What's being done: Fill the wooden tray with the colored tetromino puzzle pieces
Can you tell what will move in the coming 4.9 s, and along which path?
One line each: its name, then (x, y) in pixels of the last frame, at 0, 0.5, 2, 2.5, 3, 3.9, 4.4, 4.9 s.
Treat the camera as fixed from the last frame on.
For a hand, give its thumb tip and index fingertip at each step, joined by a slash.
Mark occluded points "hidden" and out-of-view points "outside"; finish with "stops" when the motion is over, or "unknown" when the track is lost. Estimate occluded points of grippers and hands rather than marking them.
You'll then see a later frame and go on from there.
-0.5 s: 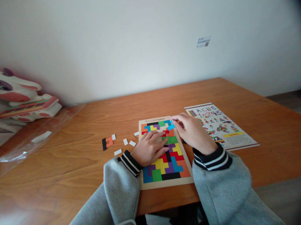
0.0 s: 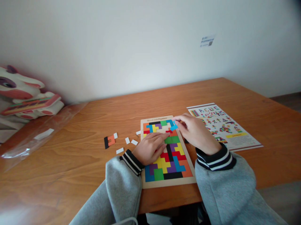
light blue puzzle piece: (174, 127) (175, 126) (158, 142) (158, 147) stops
left hand: (165, 146)/(172, 135) (158, 145)/(170, 141) (157, 147)/(157, 144) (154, 143)/(157, 143) (154, 143)/(156, 143) (150, 141)/(155, 141) (111, 142)/(111, 134) (107, 147)/(105, 137)
right hand: (177, 122)/(172, 121) (178, 122)/(172, 122) (165, 142)/(161, 145) (163, 144)/(160, 146) (165, 145)/(163, 146) (161, 147)/(159, 148) (163, 141)/(162, 144) (165, 137)/(164, 139)

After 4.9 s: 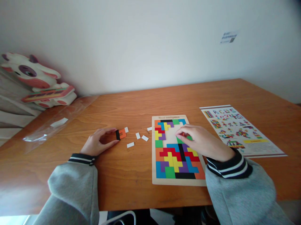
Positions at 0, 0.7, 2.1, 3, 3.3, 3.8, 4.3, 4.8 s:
small white rectangular piece: (130, 145) (131, 143) (165, 144) stops
left hand: (118, 140)/(115, 130) (134, 144)/(136, 142) (158, 146)/(161, 142) (134, 136)/(135, 130) (125, 138)/(124, 129) (125, 136)/(125, 129) (124, 135)/(124, 129) (147, 138)/(149, 139)
right hand: (178, 135)/(176, 137) (180, 133)/(178, 134) (166, 139)/(165, 142) (177, 125)/(177, 125) (193, 118)/(194, 118) (195, 111)/(195, 112) (199, 133)/(198, 126) (197, 142)/(199, 132)

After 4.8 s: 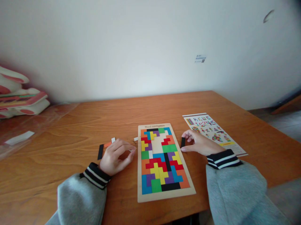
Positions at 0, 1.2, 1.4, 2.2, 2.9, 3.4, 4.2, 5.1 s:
black bar piece: (183, 142) (151, 147) stops
orange U-shaped puzzle piece: (107, 147) (107, 147) (107, 147) (107, 147) (138, 147) (167, 135) (169, 132) (173, 130)
left hand: (133, 151)/(135, 151) (144, 148)/(148, 144) (143, 149)/(148, 145) (106, 152)/(107, 142) (136, 153)/(133, 141) (153, 151)/(153, 142) (151, 151)/(153, 150) (151, 152)/(154, 151)
right hand: (182, 149)/(183, 139) (155, 147)/(152, 140) (161, 140)/(158, 136) (178, 136)/(177, 131) (166, 138)/(164, 136) (165, 137)/(170, 142) (170, 134)/(174, 136) (174, 131)/(175, 131)

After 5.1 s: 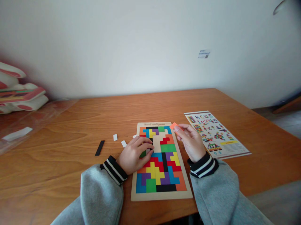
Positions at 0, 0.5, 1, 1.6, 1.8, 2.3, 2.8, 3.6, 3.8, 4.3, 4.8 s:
orange U-shaped puzzle piece: (174, 127) (173, 124) (161, 132) (159, 139) (157, 141) stops
black bar piece: (100, 148) (100, 148) (100, 148) (100, 148) (100, 148) (100, 148) (100, 148) (101, 145) (100, 146) (106, 145) (105, 145)
left hand: (151, 150)/(154, 149) (151, 150)/(154, 149) (149, 147)/(152, 145) (153, 153)/(158, 147) (153, 154)/(158, 144) (153, 154)/(158, 144) (150, 150)/(154, 142) (106, 146)/(109, 137) (98, 153)/(101, 141) (104, 153)/(108, 139) (108, 152)/(106, 136)
right hand: (176, 128)/(177, 128) (175, 127)/(175, 123) (161, 129)/(161, 129) (160, 132)/(158, 134) (165, 135)/(163, 136) (169, 133)/(167, 135) (170, 132)/(167, 133) (175, 128)/(173, 129) stops

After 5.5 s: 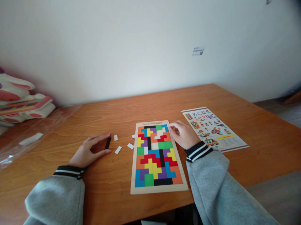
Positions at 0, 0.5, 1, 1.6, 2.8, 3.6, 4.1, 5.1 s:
black bar piece: (108, 144) (108, 143) (148, 141) (148, 143) (146, 144) (145, 142) stops
left hand: (110, 150)/(109, 135) (112, 148)/(108, 136) (152, 148)/(148, 134) (153, 150)/(151, 138) (153, 150)/(151, 139) (152, 147)/(151, 138) (152, 146)/(152, 138) (151, 143)/(149, 136)
right hand: (170, 128)/(168, 129) (170, 128)/(167, 128) (161, 133)/(159, 134) (158, 142)/(159, 137) (153, 143)/(155, 137) (160, 139)/(160, 136) (159, 146)/(161, 136) (160, 144)/(156, 139)

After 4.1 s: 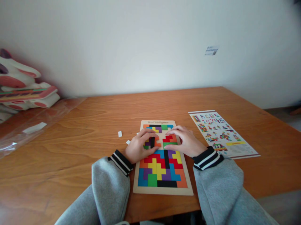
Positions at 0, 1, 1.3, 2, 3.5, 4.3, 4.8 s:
green puzzle piece: (166, 145) (168, 144) (169, 144) (187, 138) hidden hidden hidden
black bar piece: (152, 142) (151, 140) (150, 141) (151, 142) (158, 140) (163, 138) (161, 138)
left hand: (157, 146)/(158, 138) (156, 142)/(155, 136) (155, 143)/(155, 136) (157, 145)/(156, 137) (163, 145)/(165, 138) (162, 144)/(161, 139) (153, 137)/(156, 135)
right hand: (165, 146)/(166, 136) (165, 144)/(161, 139) (166, 146)/(169, 140) (182, 134)/(184, 134) (169, 137)/(171, 134) (168, 135)/(166, 131) (160, 130)/(159, 129)

